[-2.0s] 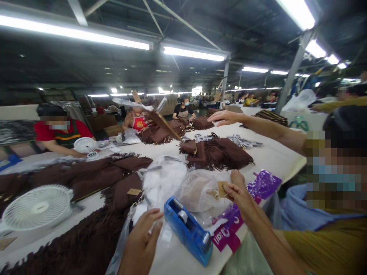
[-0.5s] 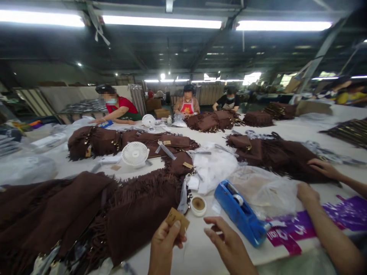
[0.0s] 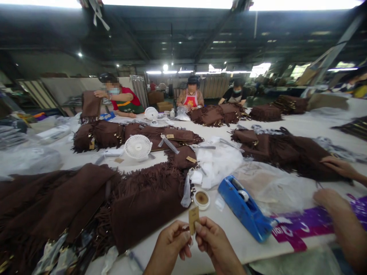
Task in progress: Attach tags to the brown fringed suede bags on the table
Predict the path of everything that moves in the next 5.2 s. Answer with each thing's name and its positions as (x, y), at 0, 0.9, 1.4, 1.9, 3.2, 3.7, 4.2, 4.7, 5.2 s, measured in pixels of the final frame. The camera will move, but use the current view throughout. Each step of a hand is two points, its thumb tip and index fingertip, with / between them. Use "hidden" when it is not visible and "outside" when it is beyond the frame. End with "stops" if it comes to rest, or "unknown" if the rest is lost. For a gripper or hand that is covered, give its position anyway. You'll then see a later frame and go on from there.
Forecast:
brown kraft paper tag: (194, 220) (206, 235) hidden hidden hidden hidden hidden hidden hidden
left hand: (190, 231)/(192, 233) (170, 244)/(171, 250) (154, 265)/(155, 271) (117, 269)/(122, 269) (100, 274)/(111, 255) outside/(111, 254) unknown
right hand: (197, 224)/(195, 229) (203, 249)/(201, 244) (152, 270)/(152, 256) (137, 267)/outside (119, 259)/(113, 268) (118, 256)/(112, 264) (119, 253)/(115, 261) (114, 253)/(107, 256) (110, 247)/(108, 255)

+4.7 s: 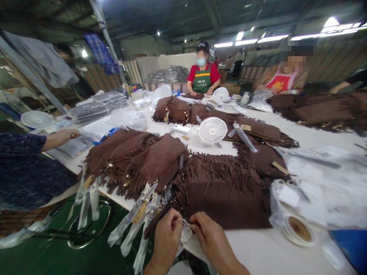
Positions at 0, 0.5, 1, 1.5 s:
left hand: (181, 219)/(182, 225) (189, 221)/(189, 217) (189, 220)/(188, 226) unknown
right hand: (198, 226)/(192, 225) (194, 218)/(193, 224) (197, 219)/(194, 225) (186, 234)/(185, 227)

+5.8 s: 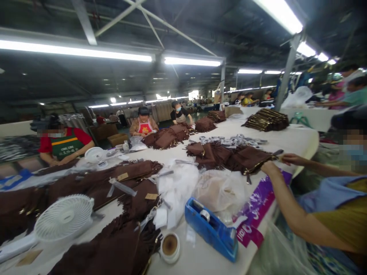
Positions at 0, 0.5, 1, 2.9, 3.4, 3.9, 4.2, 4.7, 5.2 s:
brown fringed suede bag: hidden (156, 201) (102, 271) outside stops
small clear plastic sleeve: hidden hidden hidden hidden hidden (189, 235) (189, 235) (196, 253) outside

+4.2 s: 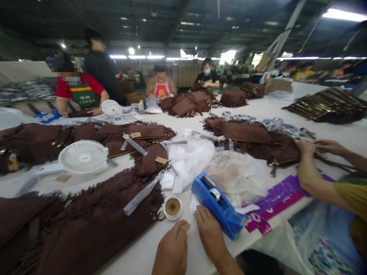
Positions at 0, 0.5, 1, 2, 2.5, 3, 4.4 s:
small clear plastic sleeve: (194, 205) (198, 221) (185, 258) outside outside outside outside
left hand: (184, 239)/(191, 225) (191, 230)/(204, 214) (183, 260)/(181, 267) outside outside outside outside
right hand: (202, 220)/(195, 214) (207, 235)/(199, 234) (200, 243)/(193, 234) outside outside outside outside

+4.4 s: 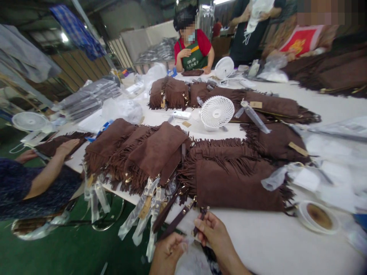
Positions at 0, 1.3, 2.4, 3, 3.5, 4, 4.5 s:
brown fringed suede bag: (238, 182) (238, 182) (238, 182) (239, 183) (235, 190) stops
small clear plastic sleeve: (188, 241) (193, 242) (196, 245) (204, 228) (200, 232) (206, 229) (204, 232)
left hand: (186, 244)/(185, 249) (190, 244)/(190, 251) (195, 242)/(196, 248) (203, 225)/(205, 234) (200, 233)/(202, 240) (206, 225)/(207, 228) (206, 220)/(206, 223)
right hand: (195, 218)/(199, 223) (196, 218)/(203, 225) (197, 220)/(203, 226) (212, 209)/(209, 215) (205, 220)/(204, 225) (212, 225)/(206, 224) (213, 226)/(208, 226)

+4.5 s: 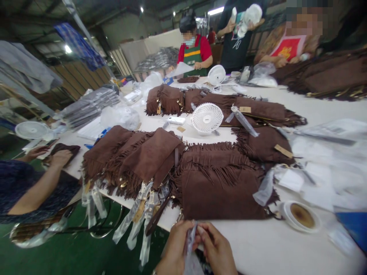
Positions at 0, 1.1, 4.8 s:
right hand: (200, 227)/(197, 228) (201, 223)/(200, 227) (220, 244)/(215, 248)

